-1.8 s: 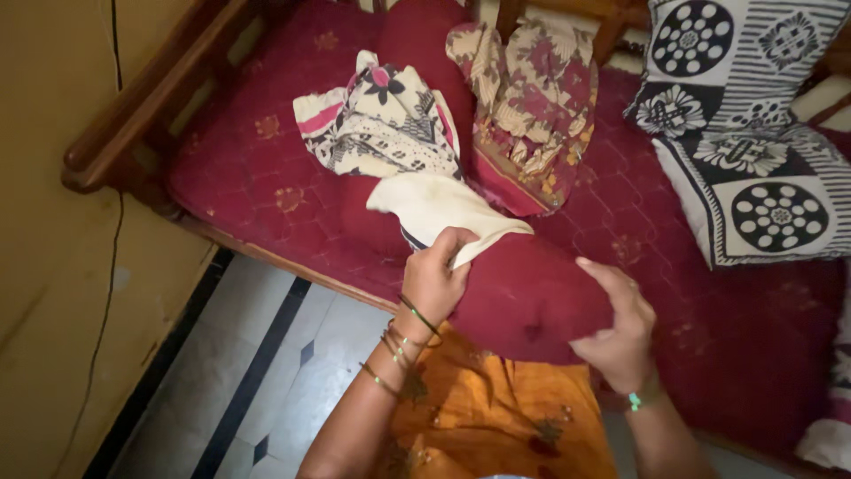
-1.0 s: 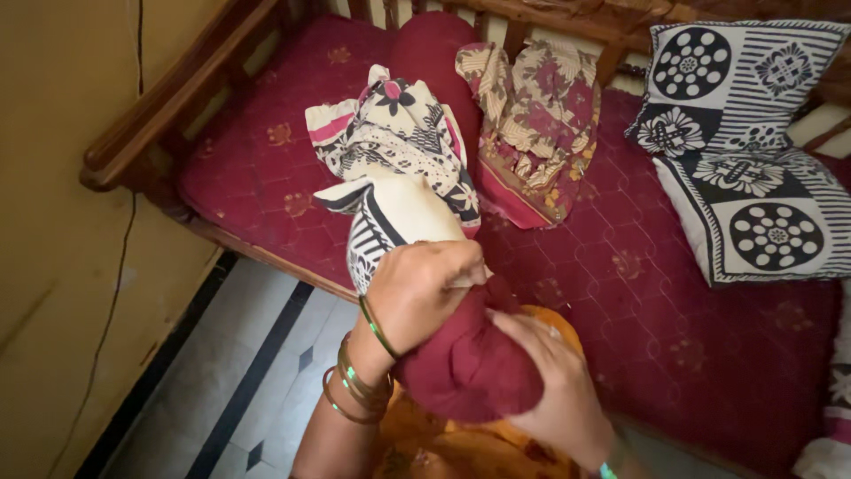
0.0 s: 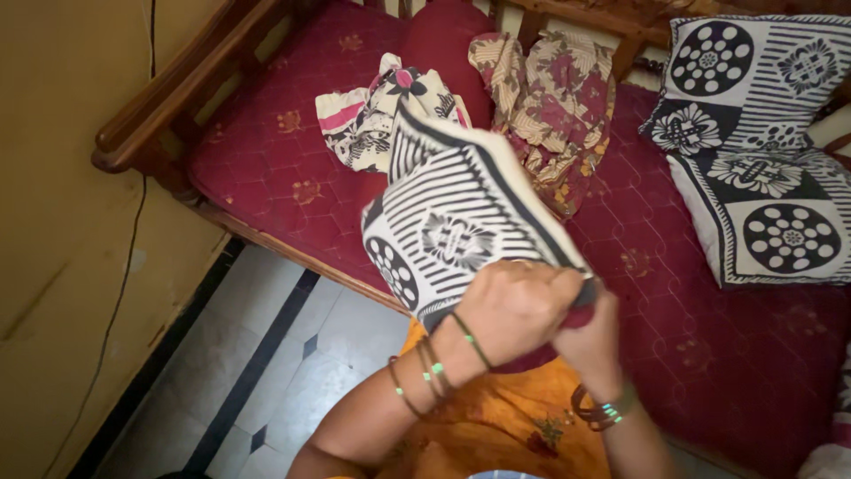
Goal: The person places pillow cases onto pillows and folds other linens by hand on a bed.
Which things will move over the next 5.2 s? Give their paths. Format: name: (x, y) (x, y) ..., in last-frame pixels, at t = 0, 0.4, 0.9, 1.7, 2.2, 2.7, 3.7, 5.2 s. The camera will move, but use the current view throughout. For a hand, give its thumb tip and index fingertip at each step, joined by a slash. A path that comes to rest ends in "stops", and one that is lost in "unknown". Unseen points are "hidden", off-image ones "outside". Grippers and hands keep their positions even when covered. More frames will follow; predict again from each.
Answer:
maroon cushion: (539, 353) (518, 296) (564, 283) (492, 286) (515, 326) (502, 289) (515, 326) (453, 310)
black-and-white cushion cover with cream back: (452, 220) (472, 210) (466, 225) (487, 221) (473, 212) (467, 202) (462, 225) (526, 250)
left hand: (564, 291)/(560, 289) (459, 245)/(466, 230) (491, 293)/(503, 277) (431, 240)/(439, 212) (511, 287)/(516, 277) (498, 290)/(493, 209) (453, 273)/(447, 262) (593, 278)/(591, 266)
right hand: (540, 299)/(554, 278) (587, 277)/(608, 251) (520, 343)/(502, 304) (530, 306)/(544, 263) (536, 315)/(550, 288) (508, 305)/(536, 264) (583, 279)/(581, 246) (621, 283)/(618, 267)

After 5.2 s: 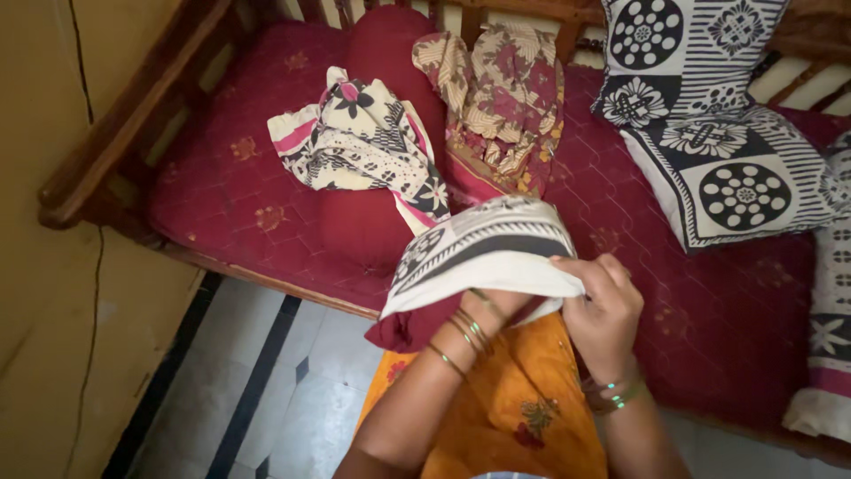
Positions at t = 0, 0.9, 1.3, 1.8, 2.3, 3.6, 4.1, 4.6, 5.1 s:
maroon cushion: (419, 323) (511, 296) (497, 271) (437, 331) (431, 296) (497, 334) (418, 387) (462, 349) (370, 374)
black-and-white cushion cover with cream back: (481, 253) (495, 246) (495, 217) (549, 336) (522, 328) (570, 304) (401, 292) (390, 297) (395, 282)
left hand: (551, 271)/(549, 259) (497, 272)/(492, 248) (473, 244)/(465, 227) (424, 292)/(433, 284) (441, 319)/(439, 309) (541, 425)/(522, 374) (499, 368)/(506, 342) (458, 356)/(453, 312) (452, 298)/(443, 276)
right hand: (571, 274)/(565, 260) (577, 259)/(573, 258) (585, 253)/(586, 232) (478, 322)/(480, 280) (475, 319)/(448, 299) (528, 289)/(529, 282) (473, 329)/(459, 324) (475, 312)/(459, 280) (484, 315)/(475, 321)

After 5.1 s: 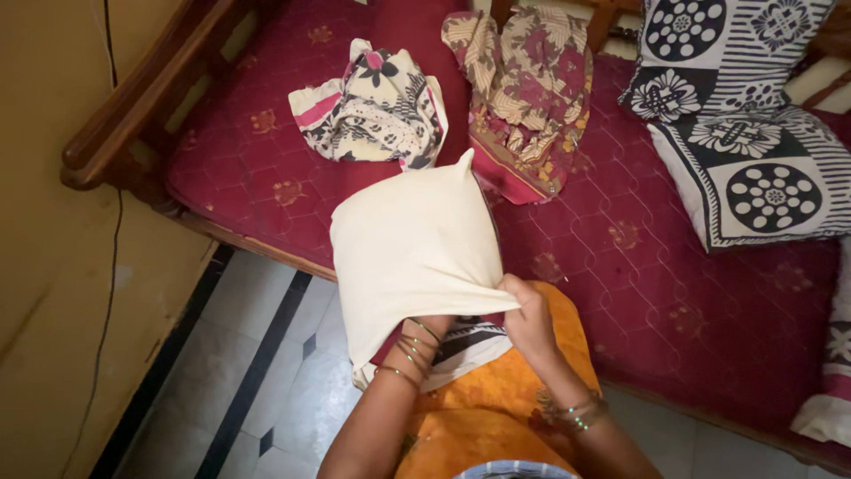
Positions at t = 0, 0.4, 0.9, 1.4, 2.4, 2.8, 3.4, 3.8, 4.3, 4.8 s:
maroon cushion: (388, 347) (410, 360) (412, 340) (407, 342) hidden hidden hidden hidden hidden hidden
black-and-white cushion cover with cream back: (419, 259) (431, 267) (435, 258) (436, 256) (435, 259) (439, 259) stops
left hand: (473, 280)/(464, 258) (508, 309)/(500, 277) (492, 366)/(503, 335) (437, 377)/(433, 365) (415, 323)/(411, 319) (433, 327)/(437, 311) (436, 322)/(431, 315) (436, 320)/(430, 310) (395, 344)/(390, 334) (364, 299)/(357, 305)
right hand: (508, 298)/(499, 303) (538, 319)/(526, 323) (484, 303)/(499, 255) (442, 335)/(435, 279) (676, 279)/(662, 276) (580, 288)/(572, 278) (447, 347)/(447, 328) (502, 347)/(513, 342) (529, 341)/(544, 337) (519, 306)/(523, 313)

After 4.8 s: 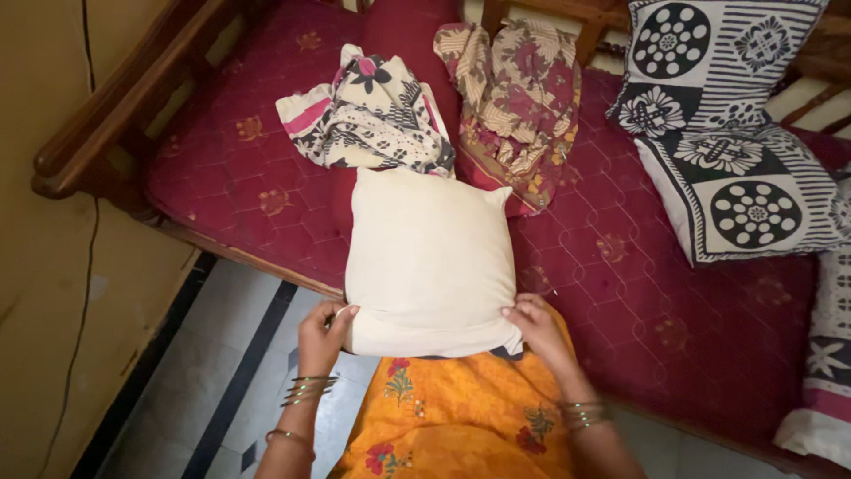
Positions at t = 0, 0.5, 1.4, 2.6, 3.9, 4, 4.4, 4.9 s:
black-and-white cushion cover with cream back: (431, 263) (431, 263) (437, 272) (495, 230) hidden hidden hidden hidden
white, black and pink floral pillowcase: (366, 117) (366, 117) (366, 117) (366, 117) (366, 117) (366, 117) (353, 102) (387, 103)
left hand: (351, 308)/(343, 314) (344, 284)/(342, 292) (366, 293)/(348, 274) (418, 240)/(403, 222) (375, 160)/(359, 144) stops
right hand: (507, 312)/(510, 318) (501, 309)/(516, 284) (515, 296)/(508, 296) (508, 256)/(512, 263) (416, 111)/(436, 85) (386, 116)/(405, 76) (353, 133)/(358, 116) (404, 125)/(407, 121)

